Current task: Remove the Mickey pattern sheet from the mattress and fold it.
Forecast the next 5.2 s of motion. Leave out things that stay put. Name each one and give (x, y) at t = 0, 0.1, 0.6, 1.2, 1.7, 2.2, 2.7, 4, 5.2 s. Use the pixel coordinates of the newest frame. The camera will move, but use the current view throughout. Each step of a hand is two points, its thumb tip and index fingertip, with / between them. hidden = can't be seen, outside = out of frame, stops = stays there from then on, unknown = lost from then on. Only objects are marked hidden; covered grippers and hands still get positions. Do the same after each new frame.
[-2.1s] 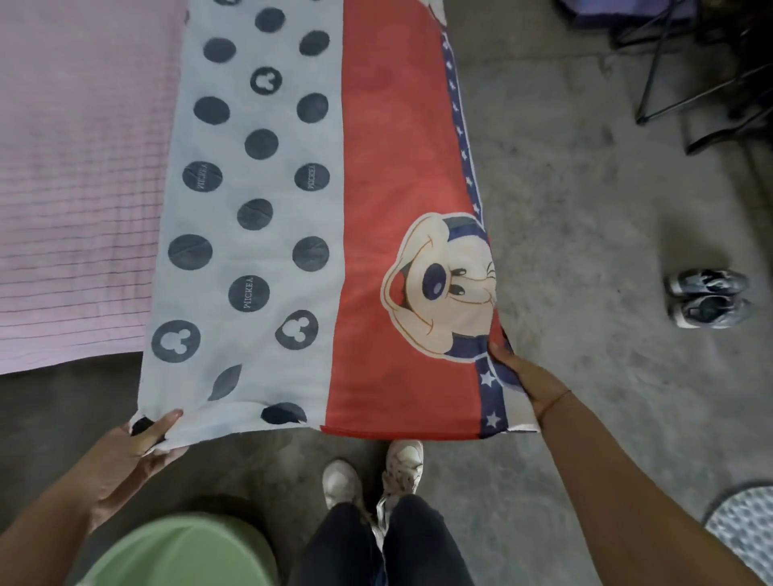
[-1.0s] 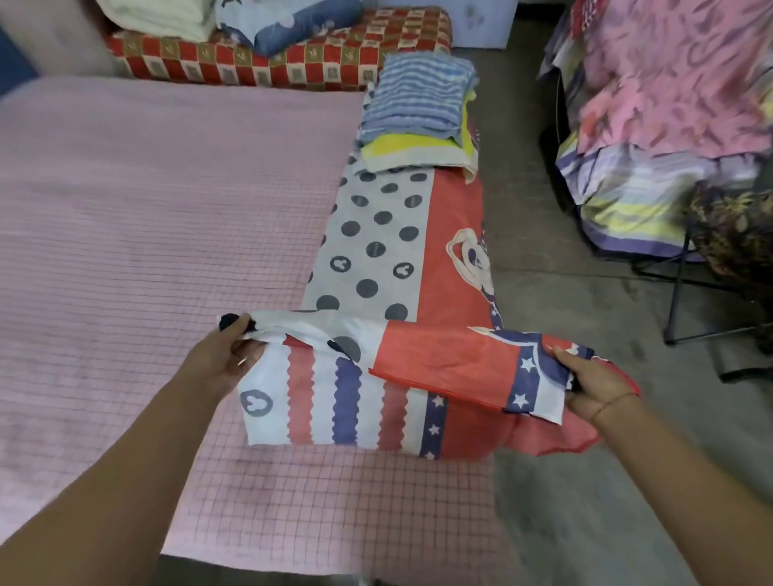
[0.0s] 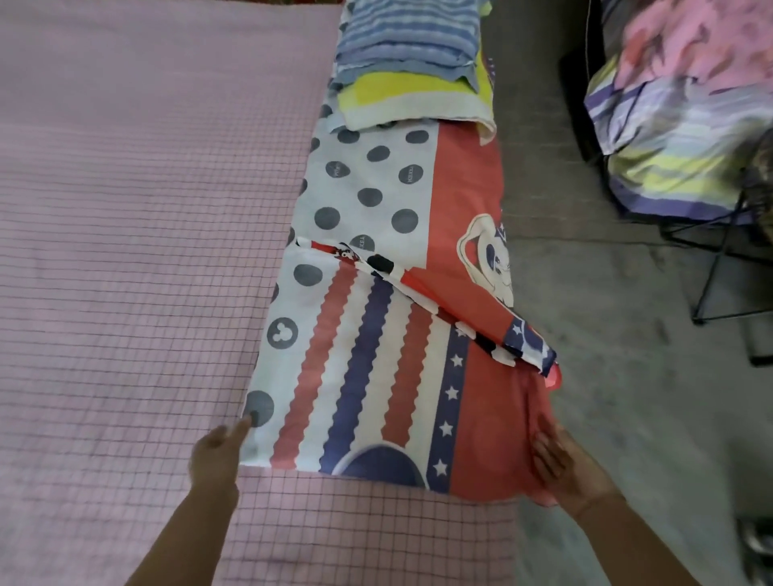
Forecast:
Mickey pattern sheet: (399, 314) (400, 312) (401, 303) (453, 231) (448, 201) (417, 230) (414, 230) (445, 127) (445, 127)
left hand: (254, 413)/(249, 431) (251, 417)/(251, 433) (284, 418)/(287, 417) (263, 270)/(270, 273) (298, 127)/(308, 134) (326, 224)/(323, 239) (334, 232)/(337, 243) outside/(341, 8) outside
right hand: (547, 411)/(535, 417) (554, 429)/(538, 433) (552, 442)/(548, 435) (648, 255)/(628, 247) (600, 153)/(603, 152) (547, 196)/(523, 231) (522, 245)/(512, 261) outside outside

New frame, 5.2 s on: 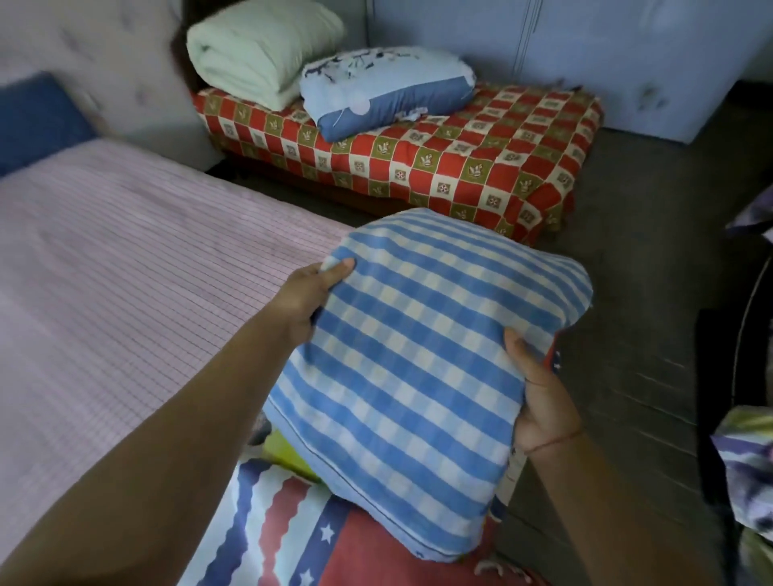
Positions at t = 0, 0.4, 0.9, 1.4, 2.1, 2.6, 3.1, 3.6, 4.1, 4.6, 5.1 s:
blue checked pillow: (423, 369) outside outside outside outside stops
yellow pillow: (287, 453) (287, 453) (287, 453) (287, 453) (287, 453) (287, 453) (423, 387) (421, 396) (424, 373) (426, 358) outside
left hand: (360, 260)/(354, 272) (160, 480)/(183, 476) outside outside outside (255, 583)/(258, 521) (368, 341)/(350, 340) (385, 341)/(371, 351) (374, 279)/(371, 282) (326, 230)/(322, 227) outside
right hand: (502, 323)/(479, 317) outside/(411, 549) outside unknown

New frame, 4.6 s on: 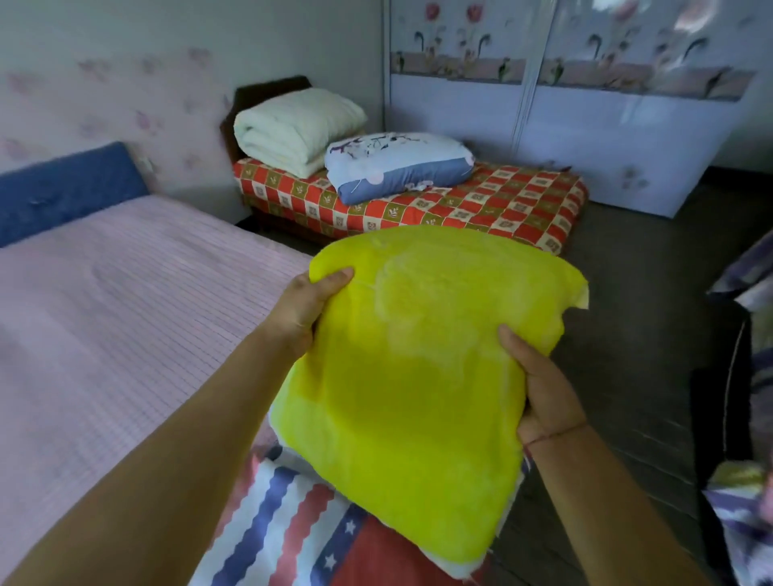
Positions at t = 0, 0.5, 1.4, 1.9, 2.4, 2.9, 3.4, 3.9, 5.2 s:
Mickey pattern sheet: (320, 532) (320, 532) (320, 532) (320, 532) (320, 532) (320, 532) (320, 532) (375, 526) (428, 420)
yellow pillow: (423, 381) outside outside outside outside outside stops
left hand: (352, 269)/(348, 268) outside unknown
right hand: (497, 328)/(488, 314) outside unknown

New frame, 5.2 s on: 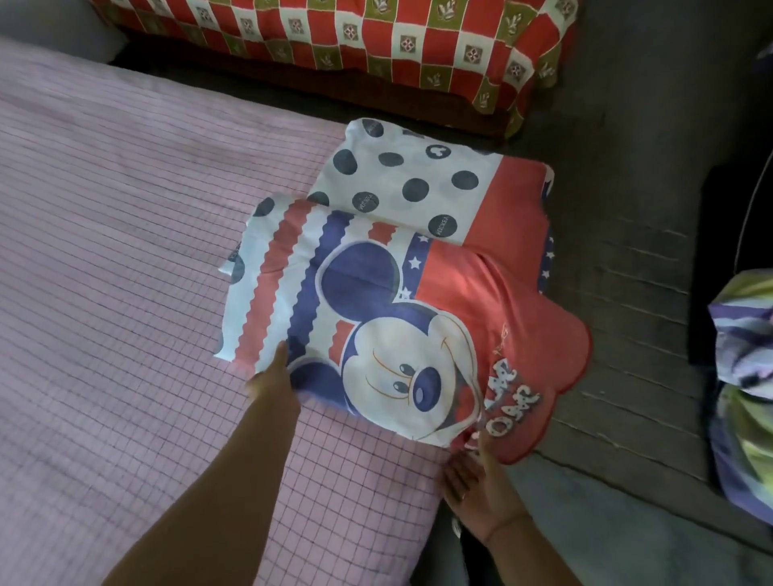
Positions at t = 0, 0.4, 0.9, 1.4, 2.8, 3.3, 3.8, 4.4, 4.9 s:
Mickey pattern sheet: (405, 302) (407, 292) (370, 335) (312, 471) (378, 312) (403, 241) (406, 229) (421, 240) (418, 222)
left hand: (279, 340)/(277, 357) (276, 317)/(284, 312) (190, 373)/(206, 356) (94, 552)/(114, 532) (277, 329)/(291, 353) (330, 169)/(325, 173) (344, 225)/(348, 241) (339, 220)/(357, 238) (331, 199)/(341, 220)
right hand: (474, 422)/(457, 452) (505, 392)/(497, 401) (463, 478)/(453, 461) outside (454, 398)/(424, 422) (575, 198)/(525, 218) (454, 162)/(461, 161) (387, 167)/(396, 170) (366, 136)/(363, 151)

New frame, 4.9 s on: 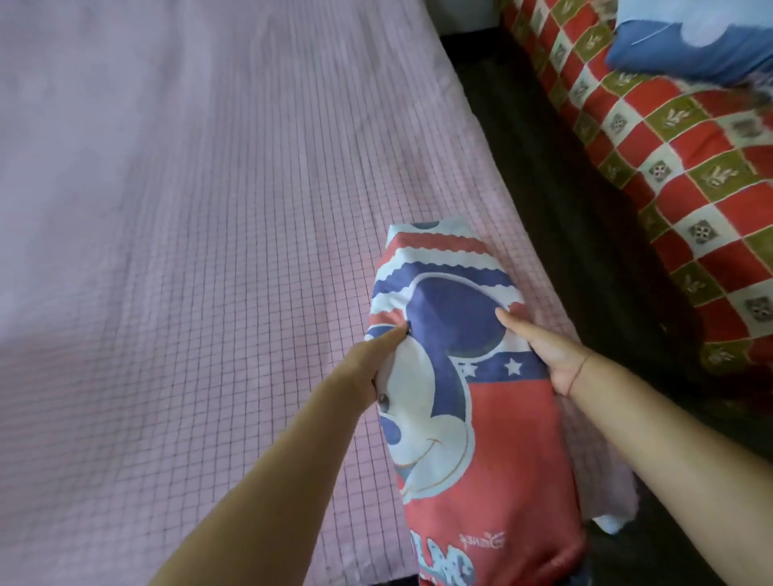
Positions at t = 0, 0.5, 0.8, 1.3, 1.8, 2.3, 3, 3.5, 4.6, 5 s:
Mickey pattern sheet: (471, 405) (342, 48) (352, 269) (378, 430) (384, 424) (388, 428) outside hidden hidden hidden
left hand: (408, 321)/(408, 336) outside (273, 261)/(289, 287) (309, 468)/(317, 490) (357, 379)/(328, 372) (358, 382)/(355, 385) outside unknown
right hand: (491, 311)/(477, 316) outside (406, 241)/(396, 248) (427, 487)/(436, 474) (394, 385)/(454, 376) (401, 385)/(412, 387) outside unknown

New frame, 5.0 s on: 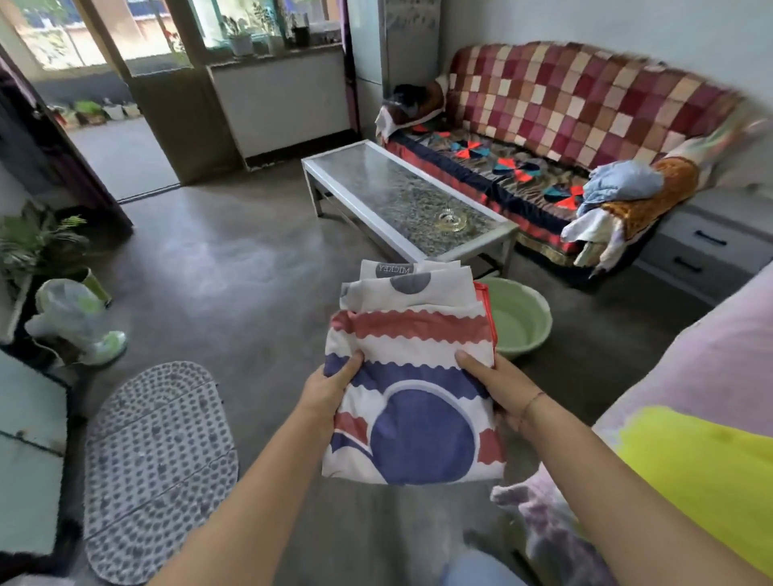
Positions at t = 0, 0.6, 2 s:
Mickey pattern sheet: (414, 375) (475, 259) (496, 311)
left hand: (362, 355)/(360, 367) (446, 239)/(440, 256) (484, 302)/(481, 309)
right hand: (456, 351)/(451, 345) (505, 243)/(505, 247) (512, 307)/(512, 314)

